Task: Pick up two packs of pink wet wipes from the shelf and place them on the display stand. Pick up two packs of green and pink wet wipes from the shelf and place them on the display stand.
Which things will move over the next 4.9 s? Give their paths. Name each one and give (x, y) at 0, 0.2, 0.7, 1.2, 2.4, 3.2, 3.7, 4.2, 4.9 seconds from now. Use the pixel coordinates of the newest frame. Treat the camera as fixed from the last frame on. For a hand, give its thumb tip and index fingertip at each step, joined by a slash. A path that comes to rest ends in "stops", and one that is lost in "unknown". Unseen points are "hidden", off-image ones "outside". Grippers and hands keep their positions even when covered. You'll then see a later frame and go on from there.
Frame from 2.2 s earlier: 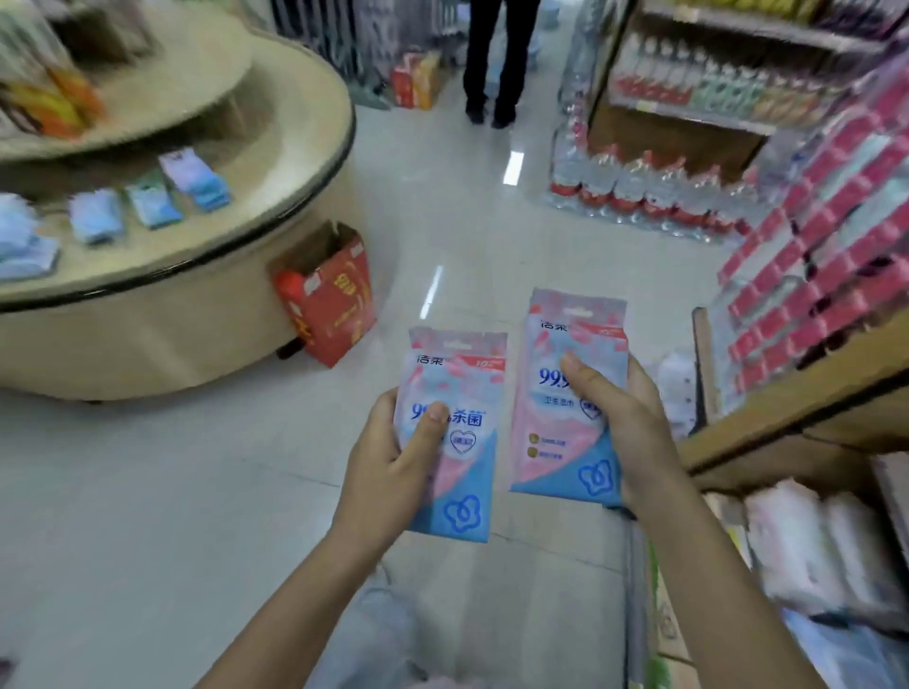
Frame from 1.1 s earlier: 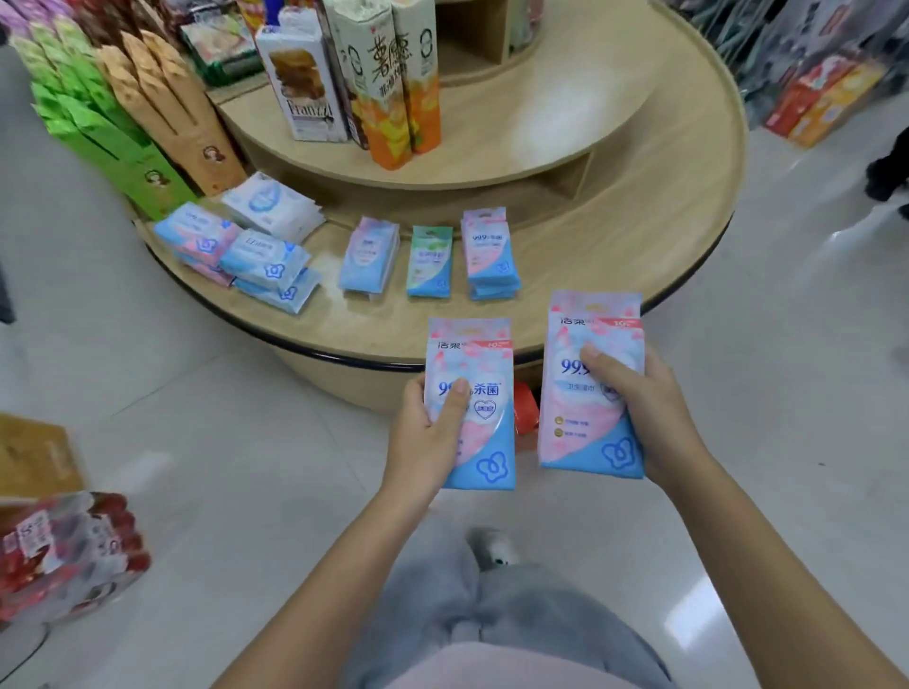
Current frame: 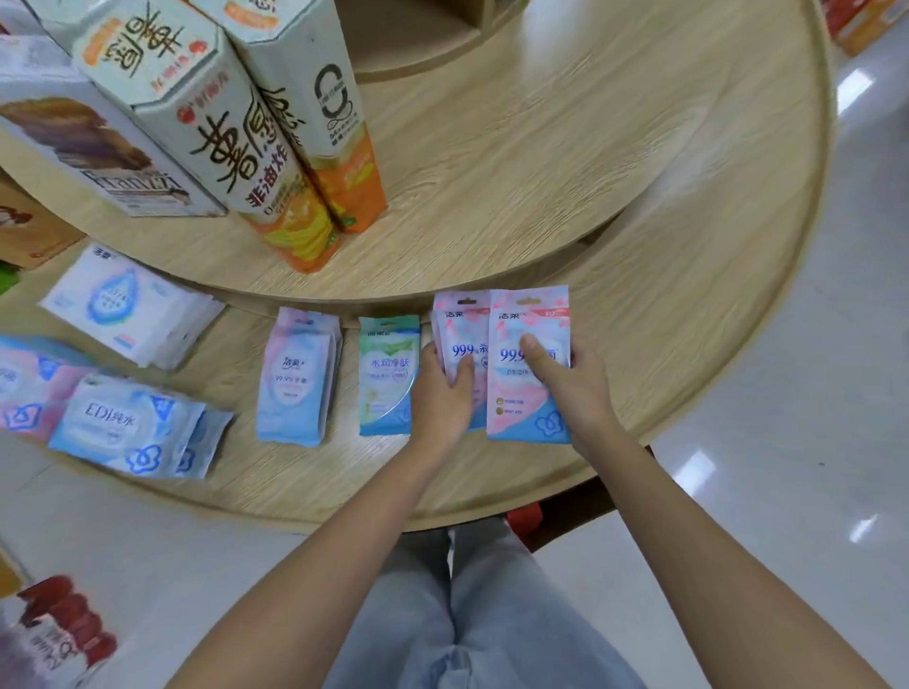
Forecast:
pink wet wipes pack: (463, 355) (452, 338) hidden hidden hidden hidden hidden hidden hidden
pink wet wipes pack: (528, 364) (505, 357) (481, 362) (476, 360) (477, 327) stops
left hand: (466, 353)/(454, 347) (448, 350)/(446, 347) (407, 331)/(455, 352) (443, 318)/(474, 330) outside outside outside unknown
right hand: (521, 339)/(522, 338) (496, 328)/(494, 340) (536, 307)/(527, 326) (504, 304)/(454, 334) outside outside outside unknown

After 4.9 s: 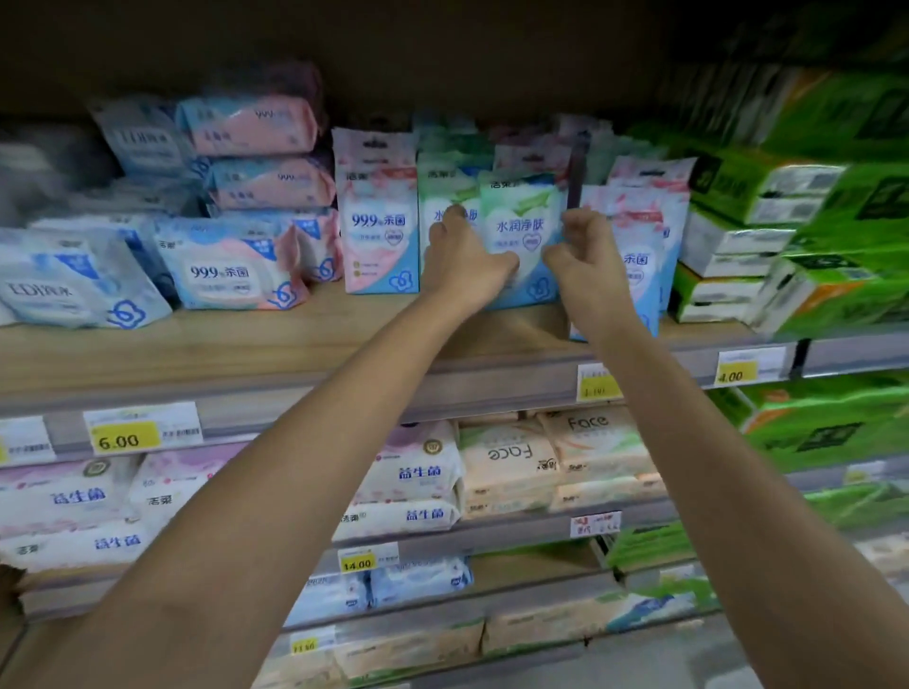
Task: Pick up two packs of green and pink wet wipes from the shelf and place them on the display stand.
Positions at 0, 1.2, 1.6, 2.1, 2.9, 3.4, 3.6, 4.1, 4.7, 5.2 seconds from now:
green wet wipes pack: (520, 241) (362, 257) (372, 254) (227, 372) hidden hidden hidden hidden hidden hidden
pink wet wipes pack: (534, 162) (532, 218) (525, 217) (410, 337) hidden hidden hidden hidden hidden hidden
left hand: (515, 260)/(466, 217) (375, 258)/(343, 247) (382, 259)/(356, 243) (231, 393)/(216, 368) unknown
right hand: (547, 251)/(557, 222) (491, 245)/(575, 218) (499, 227)/(564, 206) (385, 363)/(408, 323) unknown

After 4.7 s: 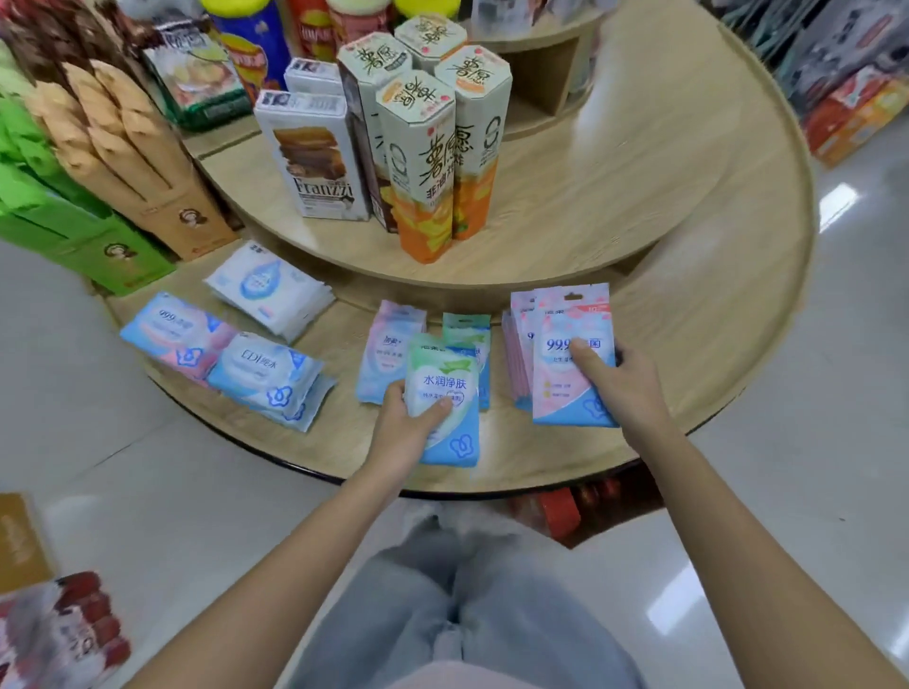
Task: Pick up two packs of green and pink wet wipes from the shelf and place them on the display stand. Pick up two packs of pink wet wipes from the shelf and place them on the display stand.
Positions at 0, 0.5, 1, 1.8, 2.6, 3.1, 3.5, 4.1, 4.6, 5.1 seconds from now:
green wet wipes pack: (443, 399) (467, 351) (465, 357) stops
pink wet wipes pack: (574, 355) (550, 339) stops
left hand: (449, 396)/(429, 385) (476, 349)/(455, 349) (466, 354)/(444, 351) (459, 344)/(457, 333) (469, 563)/(471, 563) outside outside outside unknown
right hand: (573, 340)/(571, 346) (545, 327)/(556, 321) (543, 322)/(556, 316) (584, 311)/(586, 315) outside outside outside outside unknown

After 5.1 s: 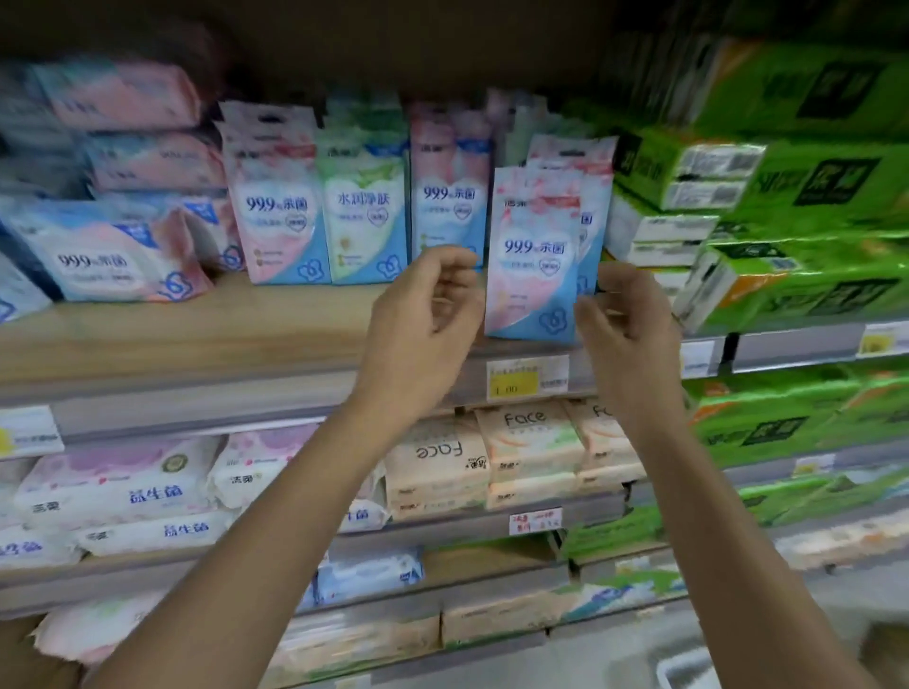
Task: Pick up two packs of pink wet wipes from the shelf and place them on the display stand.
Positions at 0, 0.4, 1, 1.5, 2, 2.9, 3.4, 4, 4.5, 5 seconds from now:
pink wet wipes pack: (534, 256) (517, 259) (442, 241) (343, 256) (109, 660) hidden hidden hidden hidden hidden
pink wet wipes pack: (587, 206) (587, 206) (554, 229) (524, 218) (317, 552) hidden hidden hidden hidden hidden
left hand: (480, 289)/(480, 260) (543, 281)/(486, 258) (458, 270)/(420, 240) (354, 288)/(311, 253) outside/(90, 639) unknown
right hand: (583, 296)/(589, 273) (569, 285)/(561, 267) (521, 252)/(587, 241) (480, 237)/(512, 216) (292, 587)/(295, 542) unknown

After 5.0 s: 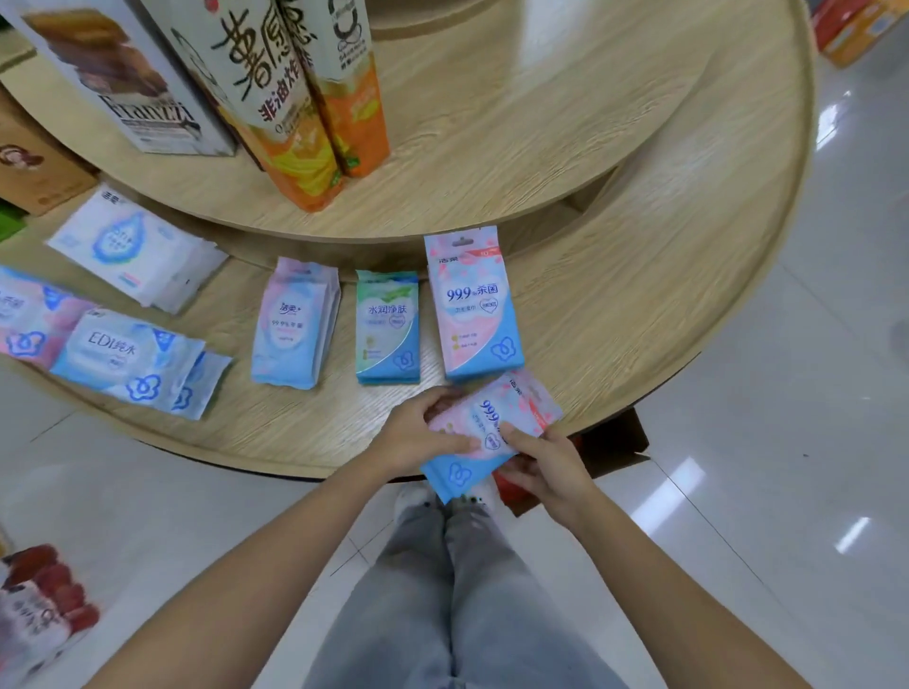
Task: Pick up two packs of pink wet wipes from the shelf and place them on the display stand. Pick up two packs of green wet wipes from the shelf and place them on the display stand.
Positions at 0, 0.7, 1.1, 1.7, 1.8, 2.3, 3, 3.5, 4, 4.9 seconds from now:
pink wet wipes pack: (487, 430) (484, 421) (485, 411) (483, 414) (483, 414) (483, 414) hidden hidden hidden hidden
left hand: (479, 453)/(465, 404) (462, 444)/(417, 404) (446, 424)/(430, 405) (427, 502)/(421, 500) (413, 525)/(413, 528) outside outside outside outside unknown
right hand: (499, 434)/(504, 419) (499, 427)/(521, 393) (504, 420)/(526, 398) (561, 481)/(565, 491) (558, 530)/(561, 543) outside outside outside outside unknown

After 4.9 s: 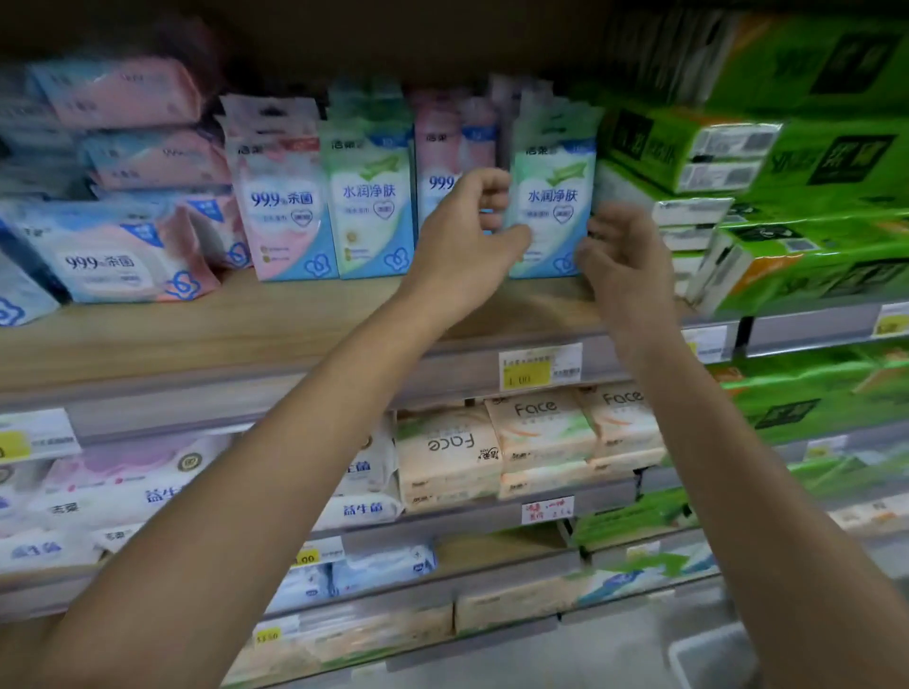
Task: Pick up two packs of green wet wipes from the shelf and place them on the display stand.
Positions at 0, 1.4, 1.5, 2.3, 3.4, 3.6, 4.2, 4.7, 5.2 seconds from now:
green wet wipes pack: (550, 196) (393, 219) (391, 220) (368, 247) outside hidden hidden hidden hidden
green wet wipes pack: hidden (546, 191) (554, 192) (544, 187) outside outside hidden hidden hidden
left hand: (523, 234)/(514, 187) (409, 228)/(388, 207) (405, 229)/(385, 209) (379, 255)/(367, 236) outside unknown
right hand: (572, 254)/(586, 220) (516, 231)/(575, 214) (526, 231)/(582, 213) (509, 220)/(554, 203) outside outside unknown

